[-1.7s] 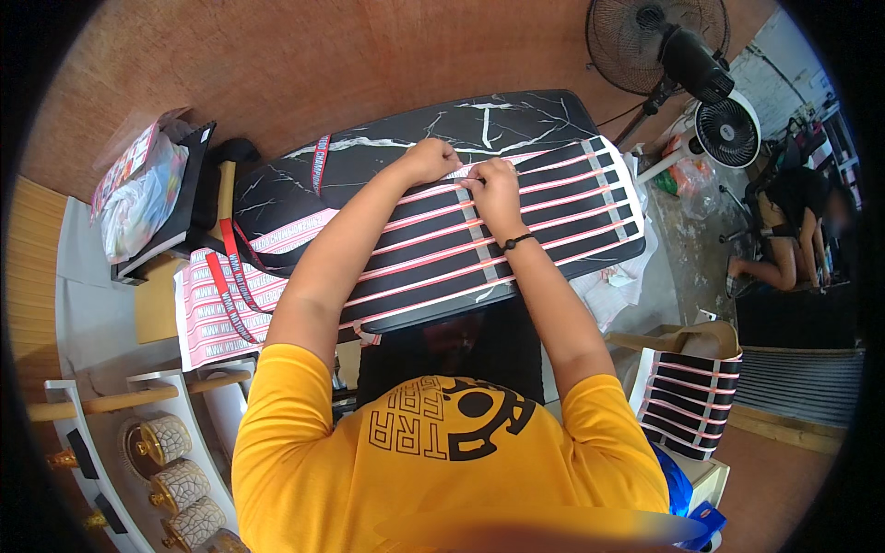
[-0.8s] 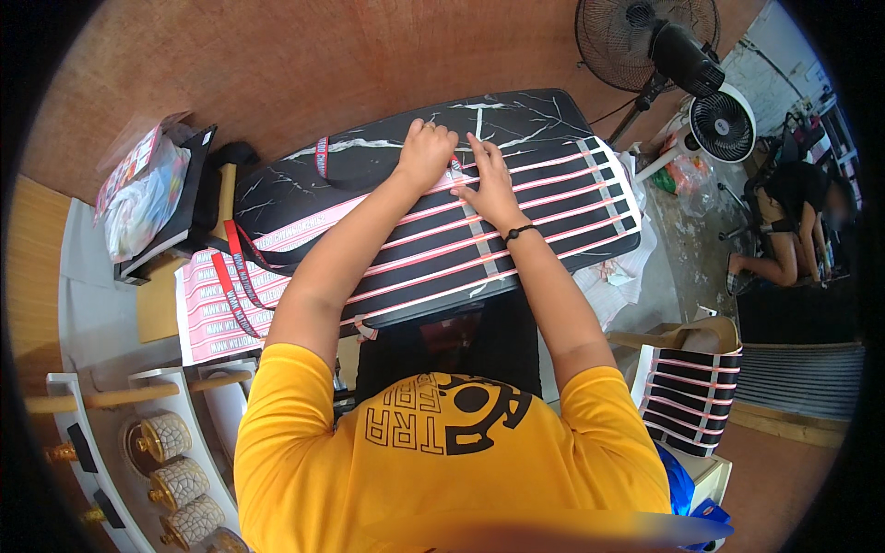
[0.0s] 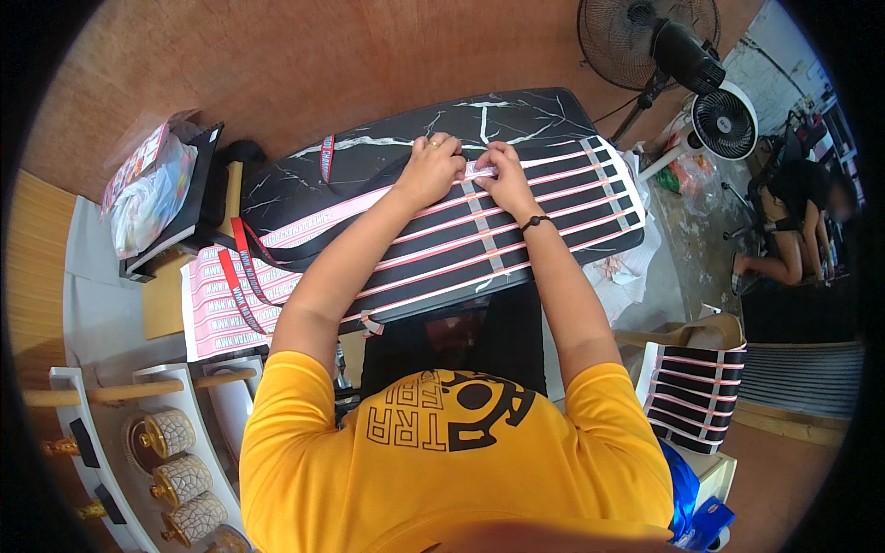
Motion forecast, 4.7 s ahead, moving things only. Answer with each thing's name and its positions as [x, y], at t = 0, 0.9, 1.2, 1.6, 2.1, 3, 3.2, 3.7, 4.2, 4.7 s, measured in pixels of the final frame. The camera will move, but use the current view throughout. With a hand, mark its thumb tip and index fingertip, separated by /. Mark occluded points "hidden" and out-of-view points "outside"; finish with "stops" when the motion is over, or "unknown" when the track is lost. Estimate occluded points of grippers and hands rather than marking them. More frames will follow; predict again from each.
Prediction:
strip of tape with red stripes: [483, 225] [485, 232] [478, 229] [475, 232] [472, 242] [486, 300] [487, 310] [506, 301] [481, 290] [481, 290]
pink printed transfer paper sheet: [404, 250] [404, 250] [404, 250] [404, 250] [404, 250] [404, 250] [404, 250] [404, 250] [410, 248] [440, 246]
left hand: [460, 178]/[461, 169] [451, 212]/[447, 212] [454, 256]/[451, 254] [448, 261]/[445, 263] [437, 273]/[429, 273] [472, 362]/[468, 355] [476, 377]/[472, 370] [503, 347]/[508, 350] [491, 367]/[496, 358] [542, 224]/[543, 224]
right hand: [478, 180]/[480, 167] [481, 197]/[486, 193] [477, 188]/[482, 184] [486, 212]/[491, 208] [495, 225]/[496, 221] [499, 243]/[504, 233] [496, 242]/[503, 233] [495, 243]/[503, 235] [512, 200]/[516, 193] [575, 153]/[577, 137]

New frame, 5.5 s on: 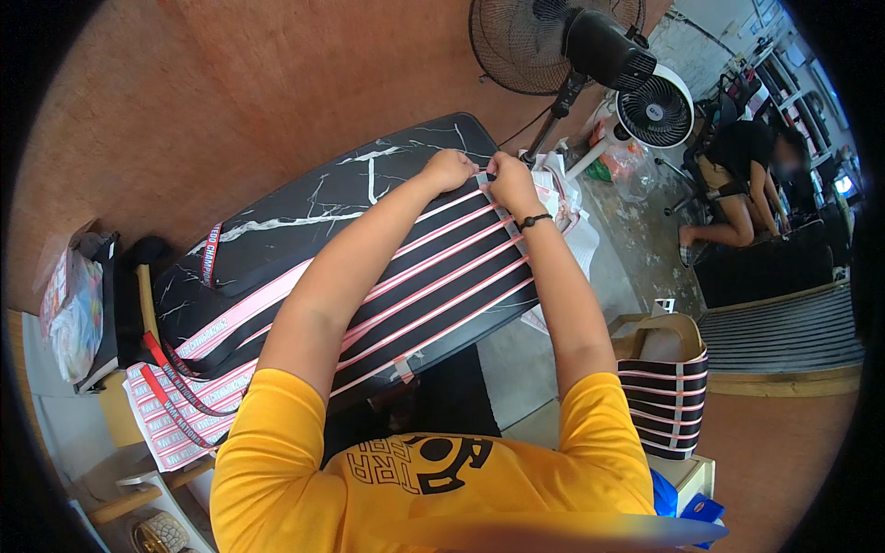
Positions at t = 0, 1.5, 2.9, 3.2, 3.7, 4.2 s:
red and black printed lanyard: [263, 318] [270, 317] [341, 265] [340, 261] [339, 273] [333, 285]
left hand: [477, 169]/[472, 172] [480, 164]/[470, 161] [473, 186]/[465, 169] [467, 205]/[453, 191] [453, 204]/[448, 196] [445, 191]/[433, 167]
right hand: [483, 188]/[493, 171] [485, 183]/[491, 179] [476, 189]/[480, 175] [488, 187]/[481, 175] [495, 174]/[493, 173] [498, 169]/[494, 171]

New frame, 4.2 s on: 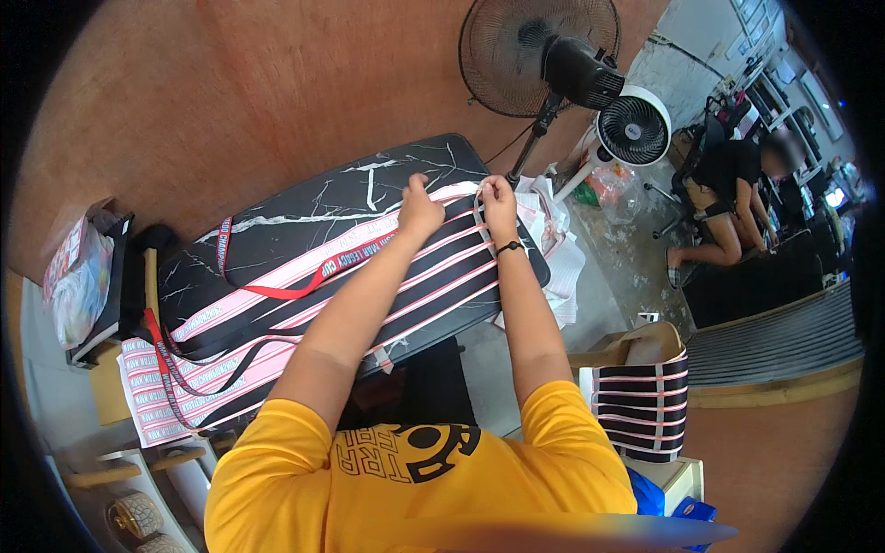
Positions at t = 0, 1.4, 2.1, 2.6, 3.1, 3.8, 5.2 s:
strip of tape with red stripes: [484, 231] [487, 234] [494, 245] [496, 248] [488, 254] [484, 257] [497, 307]
red and black printed lanyard: [329, 270] [329, 288] [324, 263] stops
left hand: [434, 201]/[424, 179] [474, 205]/[471, 198] [466, 227]/[460, 222] [466, 243]/[459, 242] [475, 286]/[466, 285] [469, 279]/[462, 277] [485, 346]/[483, 341]
right hand: [483, 183]/[479, 185] [478, 195]/[493, 159] [483, 206]/[487, 205] [495, 204]/[493, 200] [486, 213]/[493, 210] [501, 243]/[509, 235] [514, 257]/[517, 251]

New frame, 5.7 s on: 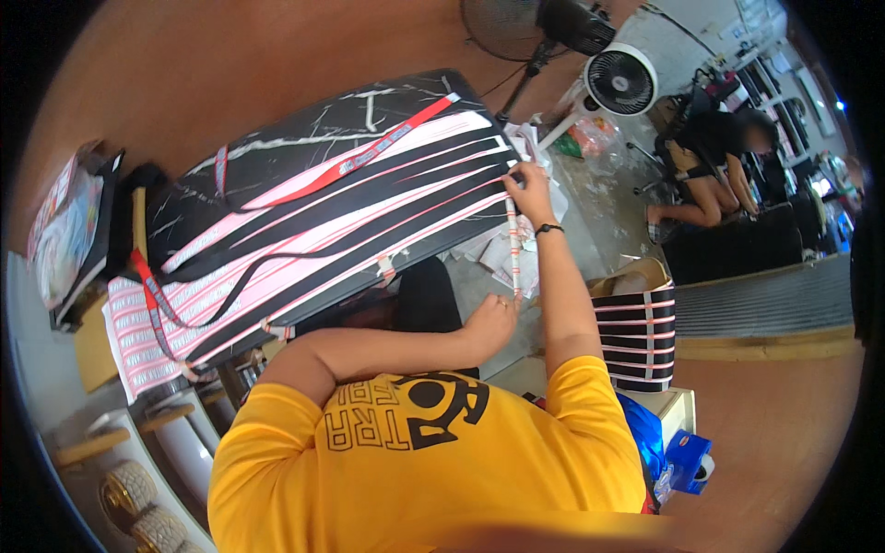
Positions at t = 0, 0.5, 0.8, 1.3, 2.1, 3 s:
strip of tape with red stripes: [513, 249] [503, 217] [503, 217] [503, 217] [503, 217] hidden
red and black printed lanyard: [321, 182] [321, 182] [321, 182] [312, 199] [316, 226] [307, 76]
bunch of black and red lanyards: [359, 225] [359, 225] [359, 225] [303, 236] [295, 239] [318, 74]
pink printed transfer paper sheet: [348, 232] [348, 232] [348, 232] [348, 232] [348, 232] [315, 237]
left hand: [500, 320]/[514, 296] [456, 314]/[473, 291] [324, 297]/[301, 252] [301, 296]/[282, 261] [284, 257]/[258, 233] [268, 244]/[253, 232]
right hand: [504, 179]/[512, 171] [516, 158]/[515, 148] [353, 156]/[345, 145] [298, 219]/[289, 205] [304, 271]/[308, 239] [266, 25]/[255, 28]

